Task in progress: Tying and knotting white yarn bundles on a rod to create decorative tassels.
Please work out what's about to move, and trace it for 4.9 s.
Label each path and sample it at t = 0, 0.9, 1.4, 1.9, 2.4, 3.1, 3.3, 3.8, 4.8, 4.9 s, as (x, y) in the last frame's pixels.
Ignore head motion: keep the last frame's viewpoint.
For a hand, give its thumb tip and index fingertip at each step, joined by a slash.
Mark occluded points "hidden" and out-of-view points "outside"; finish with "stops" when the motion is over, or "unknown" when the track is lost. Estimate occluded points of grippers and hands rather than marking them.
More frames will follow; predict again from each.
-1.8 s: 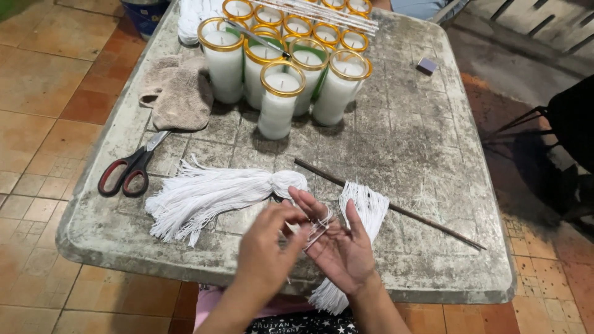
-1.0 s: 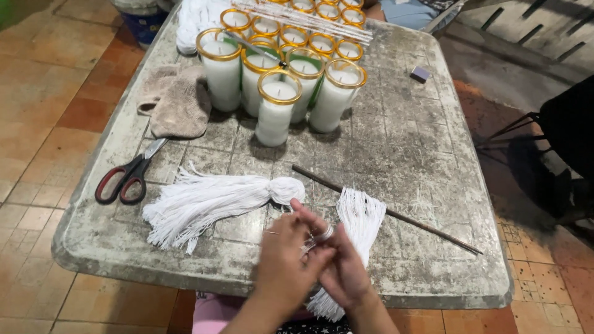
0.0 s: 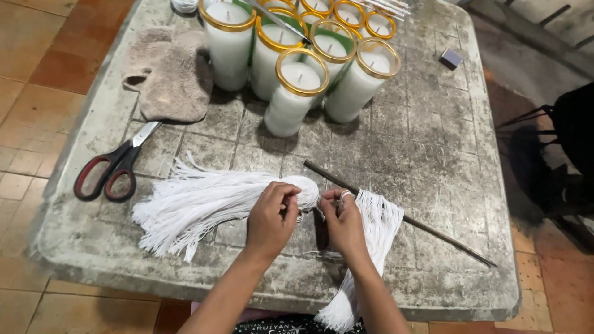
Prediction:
thin bunch of white yarn strands: (342, 199) (395, 315) (402, 247) (383, 236) (308, 236) (317, 258) (315, 264) (314, 266) (410, 240) (399, 237)
left hand: (293, 197)/(299, 193) (290, 199)/(294, 198) (328, 253)/(347, 237) (234, 244)/(236, 238) (263, 262)/(260, 254) (283, 261)/(285, 261) (299, 272)/(299, 270) (302, 277)/(299, 274) (250, 261)/(253, 261) (267, 265)/(268, 256)
right hand: (319, 203)/(323, 199) (416, 277)/(432, 283) (359, 237)/(372, 231) (369, 234)/(373, 229) (289, 253)/(293, 245) (300, 264)/(299, 268) (300, 273)/(295, 272) (302, 275)/(297, 271) (389, 230)/(393, 224) (367, 241)/(379, 232)

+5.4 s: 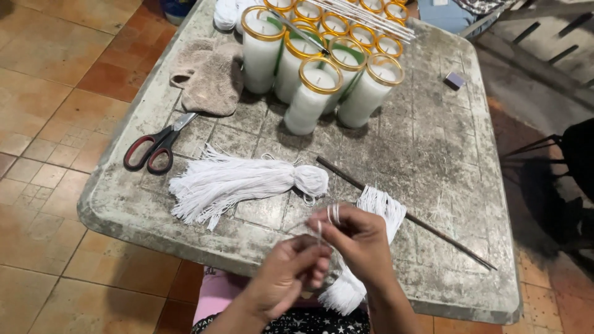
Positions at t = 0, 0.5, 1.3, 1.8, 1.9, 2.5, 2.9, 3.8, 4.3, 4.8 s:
thin bunch of white yarn strands: (330, 218) (328, 228) (333, 222) (331, 217) (329, 217) (337, 222) (326, 218) (335, 213) (370, 211) (354, 223)
left hand: (320, 244)/(322, 253) (318, 229)/(320, 216) (316, 228)/(321, 220) (314, 225)/(312, 223) (310, 222)/(309, 224) (303, 215)/(304, 220) (314, 223)/(311, 226) (318, 234)/(315, 234) (316, 287)/(318, 275) unknown
right hand: (317, 226)/(313, 219) (326, 230)/(326, 222) (325, 231)/(325, 229) (326, 223)/(327, 231) (324, 223)/(327, 234) (327, 227)/(324, 224) (318, 228)/(319, 226) (371, 196)/(338, 186) (395, 198)/(384, 201) (395, 197)/(381, 193)

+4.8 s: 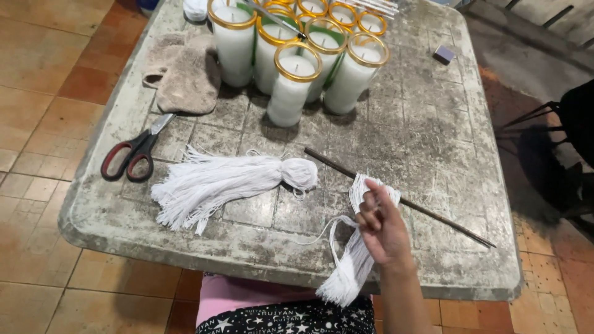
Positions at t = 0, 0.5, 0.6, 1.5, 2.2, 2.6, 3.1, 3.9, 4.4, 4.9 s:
thin bunch of white yarn strands: (343, 221) (330, 192) (331, 191) (330, 202) (338, 207) (334, 203) (344, 216) (330, 198) (391, 299) (384, 221)
right hand: (383, 190)/(369, 187) (312, 197)/(316, 188) (314, 196)/(318, 191) (316, 210)/(319, 209) (324, 217)/(328, 207) (318, 214)/(321, 215) (338, 224)/(339, 224) (317, 208)/(318, 203) (378, 268)/(375, 259) (360, 226)/(365, 220)

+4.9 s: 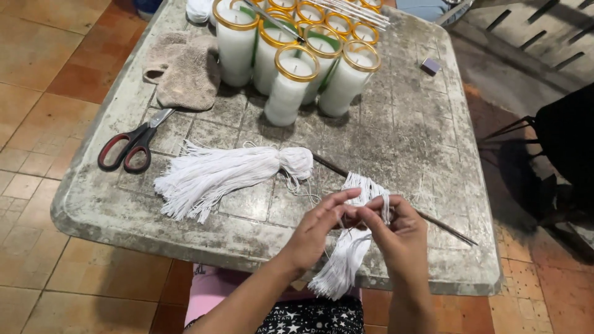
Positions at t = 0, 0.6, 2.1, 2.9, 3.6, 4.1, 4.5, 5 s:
thin bunch of white yarn strands: (382, 208) (384, 209) (317, 230) (389, 253) (416, 252) (437, 248) (430, 240) (377, 216)
left hand: (342, 206)/(361, 195) (266, 207)/(267, 188) (271, 185)/(269, 166) (217, 154)/(208, 145) (193, 147)/(186, 144) (187, 144)/(177, 143) (165, 139)/(156, 135) (221, 163)/(218, 153)
right hand: (360, 213)/(364, 208) (387, 198)/(392, 192) (301, 237)/(299, 243) (386, 235)/(385, 242) (405, 225)/(403, 226) (485, 230)/(484, 246) (459, 221)/(461, 205) (372, 224)/(365, 210)

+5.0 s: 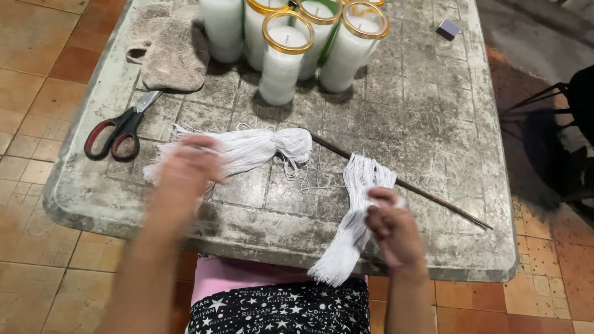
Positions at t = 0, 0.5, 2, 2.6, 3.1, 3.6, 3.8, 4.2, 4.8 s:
thin bunch of white yarn strands: (381, 206) (355, 186) (406, 210) (411, 217) (468, 233) (463, 233) (465, 238) (489, 226) (456, 226)
left hand: (205, 152)/(202, 140) (291, 193)/(301, 195) (190, 162)/(204, 172) (185, 160)/(199, 169) (201, 168)/(205, 179) (201, 167)/(205, 178) (248, 180)/(254, 180) (422, 227)/(437, 225) (223, 191)/(232, 189)
right hand: (376, 211)/(369, 197) (331, 184)/(326, 189) (431, 177)/(426, 170) (439, 181)/(437, 176) (522, 205)/(527, 219) (511, 208)/(515, 215) (497, 203)/(500, 206) (451, 211)/(459, 202) (532, 196)/(530, 203)

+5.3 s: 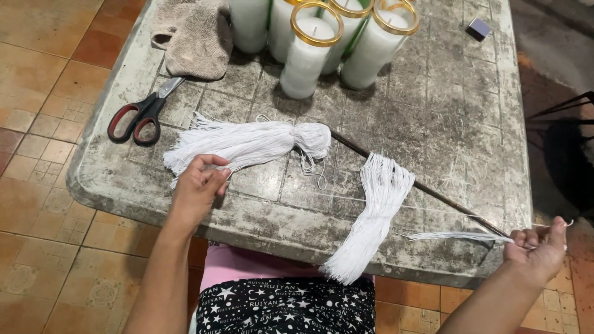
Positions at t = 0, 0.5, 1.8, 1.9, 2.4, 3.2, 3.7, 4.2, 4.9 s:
thin bunch of white yarn strands: (478, 238) (477, 237) (476, 237) (477, 234) (476, 233) (488, 233) (511, 248) (542, 233) (540, 216)
left hand: (227, 174)/(227, 167) (241, 177)/(254, 176) (223, 158)/(227, 170) (211, 159)/(220, 163) (174, 154)/(181, 159) (113, 158)/(122, 154) (154, 149)/(153, 163) (436, 217)/(438, 195) (448, 198)/(448, 188)
right hand: (560, 222)/(558, 225) (553, 217)/(552, 221) (536, 222)/(537, 227) (529, 214)/(528, 219) (516, 199)/(516, 201) (522, 206)/(523, 215) (540, 212)/(545, 222) (548, 202)/(562, 213) (516, 174)/(533, 191)

